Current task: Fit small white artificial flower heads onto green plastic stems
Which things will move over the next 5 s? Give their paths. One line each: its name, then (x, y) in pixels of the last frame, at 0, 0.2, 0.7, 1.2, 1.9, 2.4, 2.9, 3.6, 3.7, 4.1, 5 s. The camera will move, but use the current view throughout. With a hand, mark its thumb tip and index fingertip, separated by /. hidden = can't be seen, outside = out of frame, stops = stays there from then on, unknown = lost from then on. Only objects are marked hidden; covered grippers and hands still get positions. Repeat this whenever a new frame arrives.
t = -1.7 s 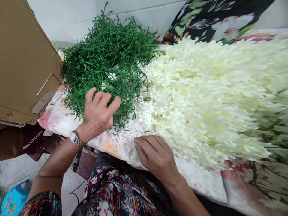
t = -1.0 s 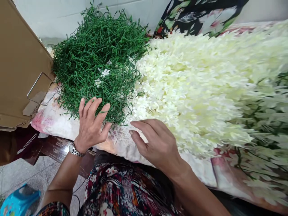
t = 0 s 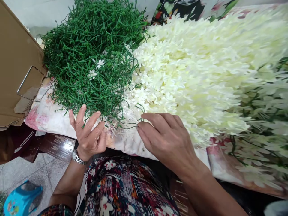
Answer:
green branched plastic stem: (135, 123) (139, 125) (141, 129) (146, 129) (147, 136) (141, 146) (138, 148) (140, 153) (139, 151) (139, 153) (140, 160)
left hand: (103, 128)/(106, 125) (109, 128)/(113, 123) (112, 130)/(116, 116) (100, 128)/(112, 117) (128, 147)/(133, 134) (143, 152)/(145, 149) (139, 153)/(138, 157) (137, 155)/(138, 159) (137, 154)/(138, 158) (138, 158)/(137, 145) (142, 163)/(143, 158)
right hand: (142, 127)/(142, 129) (147, 129)/(146, 131) (148, 134)/(147, 133) (154, 134)/(151, 133) (153, 142)/(154, 140) (145, 151)/(145, 149) (139, 154)/(142, 152) (140, 161)/(153, 153) (144, 160)/(159, 158) (140, 157)/(140, 152) (142, 162)/(138, 155)

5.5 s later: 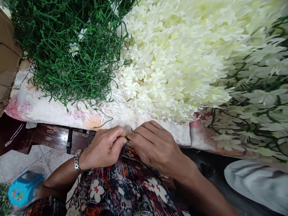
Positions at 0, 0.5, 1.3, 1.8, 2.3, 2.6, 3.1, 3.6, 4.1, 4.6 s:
green branched plastic stem: (127, 139) (131, 154) (132, 139) (132, 130) (138, 126) (135, 127) (123, 132) (129, 124) (125, 126) (124, 128)
left hand: (124, 139)/(122, 145) (132, 154)/(125, 161) (112, 152)/(109, 159) (97, 125)/(102, 119) (97, 129)/(99, 126) (93, 123)/(99, 120) (125, 127)/(129, 126) (128, 122)/(134, 125) (127, 124)/(130, 127) (126, 126)/(130, 123)
right hand: (131, 141)/(131, 144) (136, 156)/(138, 163) (148, 172)/(146, 170) (142, 133)/(137, 132) (146, 136)/(143, 131) (144, 136)/(141, 132) (134, 145)/(128, 141) (159, 119)/(156, 115) (149, 113)/(147, 110) (148, 114)/(145, 113)

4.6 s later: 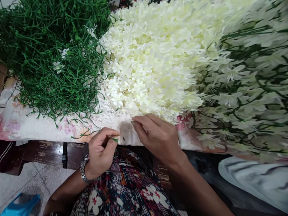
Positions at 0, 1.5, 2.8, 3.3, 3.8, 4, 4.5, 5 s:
green branched plastic stem: (115, 140) (111, 142) (121, 141) (123, 150) (121, 143) (124, 145) (129, 149) (132, 157)
small white flower head: hidden (116, 142) (124, 136) (126, 141) (135, 151) (138, 154) (136, 152) (138, 159)
left hand: (116, 139)/(120, 135) (111, 141)/(112, 140) (118, 142)/(124, 139) (118, 147)/(126, 144) (121, 144)/(127, 142) (125, 147)/(133, 144) (128, 150)/(137, 147) (130, 157)/(125, 167)
right hand: (136, 124)/(134, 122) (135, 131)/(127, 127) (131, 138)/(129, 140) (130, 143)/(126, 134) (139, 148)/(134, 146) (141, 150)/(136, 150) (141, 149)/(137, 152) (139, 155)/(136, 157)

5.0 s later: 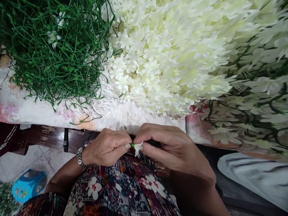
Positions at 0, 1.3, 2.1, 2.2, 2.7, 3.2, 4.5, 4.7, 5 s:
green branched plastic stem: (132, 145) (132, 146) (131, 145) (130, 143) (131, 138) (124, 129) hidden hidden (108, 149)
small white flower head: (138, 148) (136, 146) (135, 145) (135, 143) (135, 139) (129, 128) (127, 130) (121, 128) (99, 130)
left hand: (130, 145)/(123, 154) (131, 146)/(123, 153) (122, 140)/(130, 143) (123, 139)/(129, 142) (125, 135)/(132, 139) (127, 131)/(128, 135) (123, 131)/(122, 142) (115, 130)/(120, 136) (97, 137)/(99, 139)
right hand: (140, 144)/(137, 146) (136, 143)/(136, 145) (135, 141)/(135, 144) (134, 140)/(135, 142) (134, 137)/(136, 137) (137, 133)/(136, 125) (133, 132)/(127, 134) (138, 138)/(133, 129) (124, 152)/(118, 147)

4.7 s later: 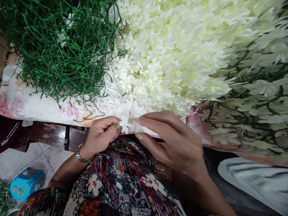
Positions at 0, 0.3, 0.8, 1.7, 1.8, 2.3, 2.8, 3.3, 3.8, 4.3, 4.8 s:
green branched plastic stem: hidden (112, 144) (102, 150) (108, 130) (111, 130) (111, 123) (117, 140) (111, 140) (115, 146) (124, 149) (123, 152)
small white flower head: (125, 124) (104, 125) (110, 162) (101, 147) (104, 145) (105, 137) (127, 152) (124, 147) (130, 151) (133, 152) (130, 157)
small white flower head: hidden hidden hidden hidden hidden hidden (145, 116) (124, 118) (126, 122) (128, 122) (129, 126)
left hand: (118, 126)/(123, 132) (102, 131)/(104, 133) (117, 138)/(117, 137) (111, 129)/(114, 133) (114, 128)/(116, 132) (119, 124)/(119, 125) (132, 128)/(140, 127) (116, 127)/(124, 123) (119, 130)/(127, 126) (120, 135)/(131, 132) (121, 139)/(130, 137)
right hand: (141, 134)/(137, 125) (126, 148)/(120, 143) (123, 144)/(115, 137) (154, 113)/(155, 112) (158, 110)/(161, 113) (161, 108)/(158, 108) (154, 119)/(152, 115) (137, 115)/(136, 115) (137, 127)/(133, 127) (135, 127)/(131, 129) (136, 129)/(131, 130)

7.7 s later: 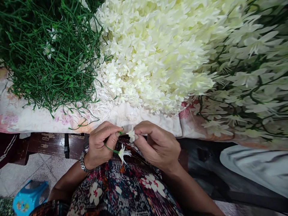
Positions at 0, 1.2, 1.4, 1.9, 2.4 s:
green branched plastic stem: (109, 148) (118, 150) stops
small white flower head: (122, 154) (131, 152) (132, 151) stops
small white flower head: (131, 136) (129, 134) (128, 134) (126, 133) (124, 134)
left hand: (118, 134)/(125, 131) (120, 135)/(125, 136) (120, 135)/(125, 137) stops
right hand: (135, 136)/(134, 137) (134, 136)/(132, 137) (133, 136)/(131, 136) (130, 136)/(128, 137) (128, 136)/(125, 136)

